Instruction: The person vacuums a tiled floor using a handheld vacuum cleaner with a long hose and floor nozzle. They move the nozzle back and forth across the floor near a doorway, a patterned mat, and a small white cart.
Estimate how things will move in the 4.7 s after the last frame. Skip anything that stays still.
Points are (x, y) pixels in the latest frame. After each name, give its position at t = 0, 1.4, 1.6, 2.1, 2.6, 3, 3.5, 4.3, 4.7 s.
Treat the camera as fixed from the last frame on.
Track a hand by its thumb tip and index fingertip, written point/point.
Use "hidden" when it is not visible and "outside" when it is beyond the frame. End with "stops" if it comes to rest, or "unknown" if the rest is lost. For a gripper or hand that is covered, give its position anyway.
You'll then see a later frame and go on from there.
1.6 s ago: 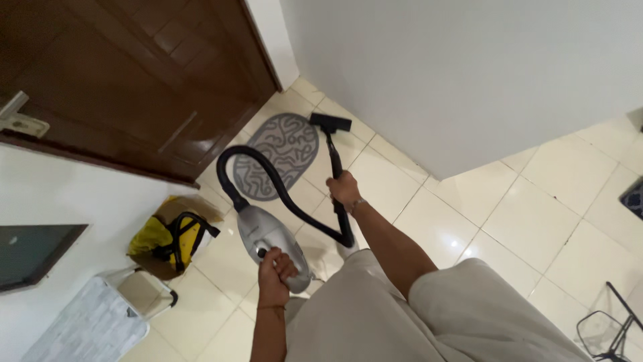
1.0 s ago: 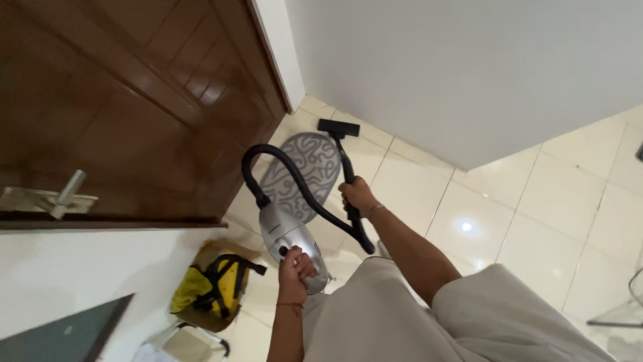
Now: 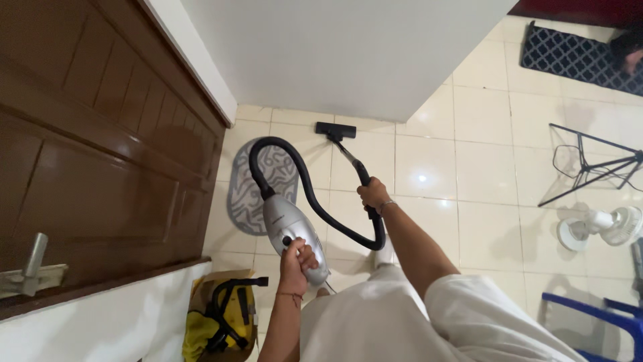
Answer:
silver handheld vacuum cleaner: (292, 236) (443, 180) (437, 169) (448, 145) (487, 142) (485, 199) (461, 290) (401, 252) (386, 240)
black vacuum wand with floor nozzle: (356, 164) (499, 147) (488, 126) (472, 69) (484, 84) (529, 128) (477, 186) (387, 151) (387, 143)
left hand: (302, 240)/(298, 253) (450, 181)/(445, 193) (446, 172)/(440, 183) (458, 148)/(458, 157) (496, 147)/(496, 154) (494, 202)/(495, 215) (470, 287)/(476, 298) (413, 248)/(418, 260) (397, 235)/(402, 248)
right hand: (359, 190)/(363, 190) (509, 182)/(510, 182) (499, 159)/(501, 161) (482, 96)/(485, 96) (501, 117)/(503, 117) (540, 157)/(541, 162) (496, 208)/(497, 207) (411, 173)/(413, 172) (418, 167)/(421, 166)

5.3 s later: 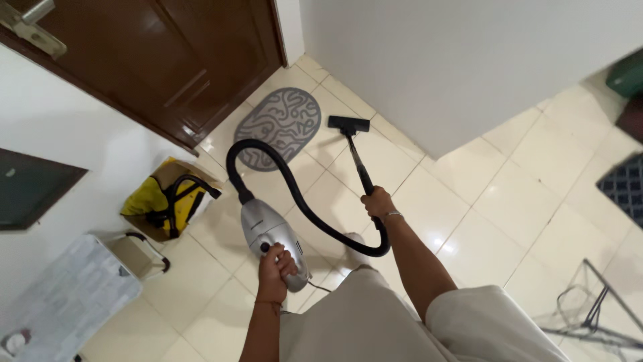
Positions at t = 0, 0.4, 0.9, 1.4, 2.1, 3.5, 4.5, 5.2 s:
silver handheld vacuum cleaner: (271, 242) (241, 257) (274, 268) (304, 251) (362, 232) (441, 239) (320, 268) (282, 226)
black vacuum wand with floor nozzle: (359, 164) (342, 219) (379, 254) (401, 210) (449, 235) (532, 178) (429, 227) (353, 144)
left hand: (282, 245)/(279, 258) (252, 265)/(246, 275) (283, 277)/(275, 285) (314, 260)/(306, 269) (367, 244)/(358, 250) (446, 248)/(442, 257) (329, 273)/(324, 285) (291, 228)/(287, 241)
right hand: (364, 197)/(367, 198) (347, 258)/(351, 259) (379, 292)/(383, 295) (394, 238)/(396, 241) (445, 273)/(450, 276) (523, 212)/(524, 215) (428, 261)/(430, 264) (350, 171)/(355, 174)

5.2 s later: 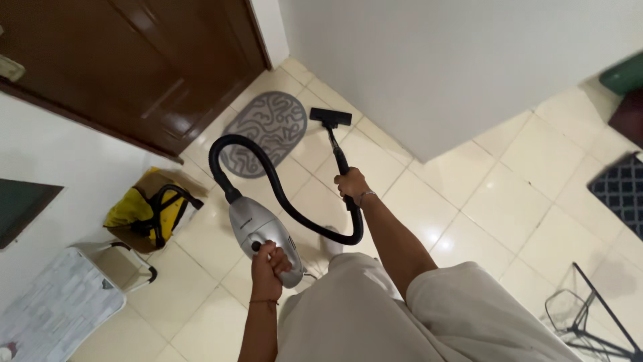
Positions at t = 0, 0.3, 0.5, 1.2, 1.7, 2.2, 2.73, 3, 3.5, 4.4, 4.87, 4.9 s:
silver handheld vacuum cleaner: (263, 239) (271, 213) (269, 196) (205, 166) (206, 164) (240, 164) (301, 188) (352, 208) (396, 222) (426, 212) (442, 232) (442, 235)
black vacuum wand with floor nozzle: (338, 153) (334, 119) (328, 108) (292, 91) (305, 103) (329, 136) (376, 183) (417, 223) (476, 250) (524, 166) (524, 187) (525, 191)
left hand: (273, 241)/(269, 255) (284, 216)/(279, 230) (280, 200)/(276, 212) (216, 176)/(205, 185) (216, 173)/(206, 180) (248, 174)/(237, 181) (310, 195)/(301, 205) (361, 216)/(352, 224) (405, 229)/(394, 235) (432, 214)/(426, 224) (448, 237)/(443, 248) (448, 239)/(443, 249)
right hand: (335, 180)/(340, 183) (326, 144)/(330, 148) (317, 132)/(318, 136) (275, 113)/(285, 116) (296, 130)/(305, 134) (319, 169)/(327, 172) (371, 225)/(380, 222) (411, 268)/(418, 268) (464, 288)/(469, 291) (513, 194)/(513, 197) (521, 227)/(518, 227) (521, 230)/(518, 231)

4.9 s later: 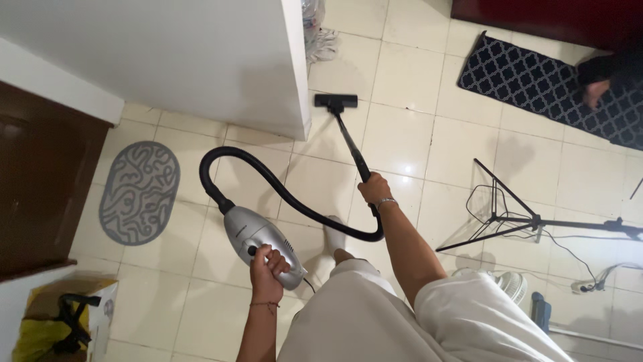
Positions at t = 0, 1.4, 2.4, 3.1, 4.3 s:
silver handheld vacuum cleaner: (261, 246) outside outside (47, 338) (52, 322)
black vacuum wand with floor nozzle: (352, 145) (186, 218) (161, 267) (193, 197) (223, 250)
left hand: (269, 246)/(268, 259) (146, 361)/outside outside (60, 340)/(55, 355) (60, 332)/(54, 341)
right hand: (363, 185)/(365, 184) (204, 246)/(213, 242) (182, 295)/(192, 295) (202, 229)/(212, 224) (226, 287)/(235, 288)

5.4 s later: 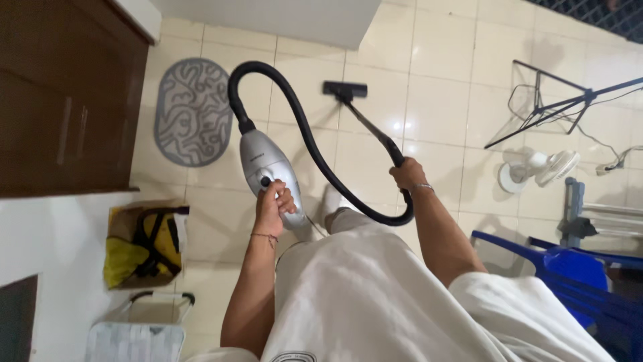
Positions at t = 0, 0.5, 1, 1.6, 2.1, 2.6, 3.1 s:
silver handheld vacuum cleaner: (269, 175) (289, 161) (368, 131) (373, 142) (322, 193) (249, 248) (224, 225)
black vacuum wand with floor nozzle: (378, 134) (415, 127) (427, 50) (437, 58) (409, 120) (322, 145) (279, 108)
left hand: (282, 186)/(278, 198) (302, 171)/(294, 182) (378, 142)/(374, 152) (380, 148)/(378, 158) (329, 197)/(326, 210) (261, 248)/(263, 262) (236, 226)/(239, 238)
right hand: (393, 173)/(398, 173) (420, 162)/(424, 164) (439, 87)/(441, 89) (450, 101)/(454, 107) (420, 157)/(423, 159) (345, 170)/(352, 172) (302, 135)/(310, 137)

